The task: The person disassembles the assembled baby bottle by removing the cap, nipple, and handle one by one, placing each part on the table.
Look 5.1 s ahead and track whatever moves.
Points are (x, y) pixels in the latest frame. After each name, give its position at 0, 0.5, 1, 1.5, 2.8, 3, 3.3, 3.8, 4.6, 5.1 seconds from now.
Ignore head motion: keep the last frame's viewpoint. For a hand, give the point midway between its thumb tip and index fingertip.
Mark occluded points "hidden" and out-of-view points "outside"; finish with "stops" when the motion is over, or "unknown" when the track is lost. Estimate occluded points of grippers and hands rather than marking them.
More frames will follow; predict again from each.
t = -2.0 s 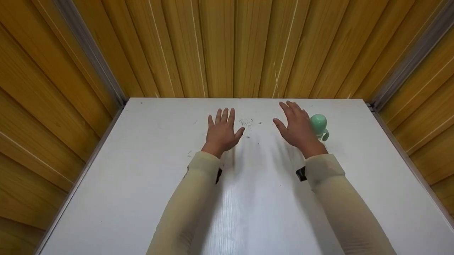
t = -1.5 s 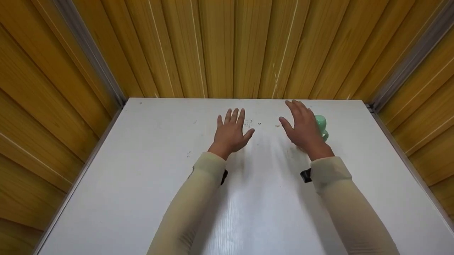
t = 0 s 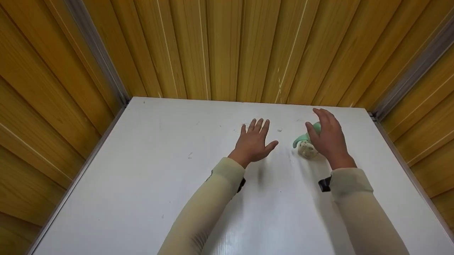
mint green dome-shaped bottle cap: (317, 128) (317, 128) (317, 128) (317, 128) (317, 130) (317, 130) (314, 130) (309, 131) (297, 134) (286, 135)
clear baby bottle with green handles and yellow nipple ring: (309, 143) (309, 143) (309, 143) (309, 143) (306, 143) (306, 143) (304, 143) (300, 143) (289, 146) (281, 149)
right hand: (313, 118) (318, 119) (319, 119) (319, 121) (318, 126) (317, 127) (315, 127) (309, 128) (296, 131) (286, 132)

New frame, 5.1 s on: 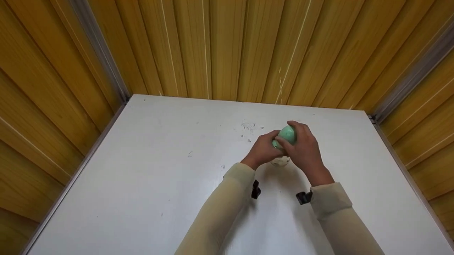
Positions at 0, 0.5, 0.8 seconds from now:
mint green dome-shaped bottle cap: (287, 135) (277, 137) (271, 138)
clear baby bottle with green handles and yellow nipple ring: (282, 149) (273, 150) (266, 150)
left hand: (293, 144) (284, 145) (277, 145)
right hand: (287, 132) (276, 134) (269, 135)

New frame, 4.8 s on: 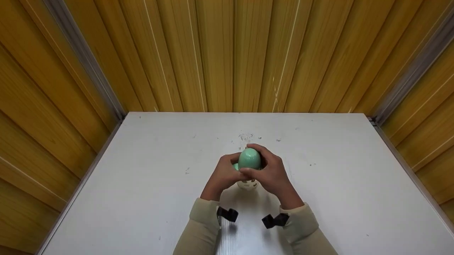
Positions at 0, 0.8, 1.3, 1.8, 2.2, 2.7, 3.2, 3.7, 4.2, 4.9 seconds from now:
mint green dome-shaped bottle cap: (249, 159) (250, 160) (250, 159) (248, 154) (248, 153) (250, 153) (252, 152) (257, 149) (262, 147) (271, 144)
left hand: (259, 168) (259, 171) (259, 169) (255, 159) (257, 159) (258, 162) (259, 164) (258, 164) (256, 162) (254, 161)
right hand: (247, 160) (250, 162) (248, 160) (249, 155) (250, 154) (251, 153) (253, 153) (259, 149) (265, 146) (274, 143)

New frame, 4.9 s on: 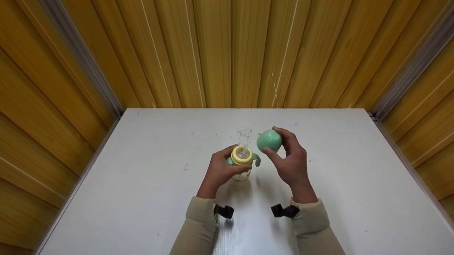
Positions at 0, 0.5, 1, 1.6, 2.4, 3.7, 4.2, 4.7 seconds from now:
mint green dome-shaped bottle cap: (270, 141) (274, 140) (282, 140) (282, 143) (283, 145) (281, 150) (281, 154) (281, 156)
right hand: (272, 141) (277, 139) (285, 138) (284, 141) (286, 144) (285, 150) (285, 152) (285, 154)

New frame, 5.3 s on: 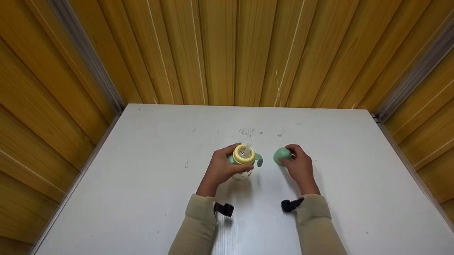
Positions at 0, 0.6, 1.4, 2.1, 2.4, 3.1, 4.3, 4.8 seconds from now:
right hand: (287, 155) (287, 157) (287, 157) (289, 154) (289, 152) (289, 147) (290, 140) (289, 141)

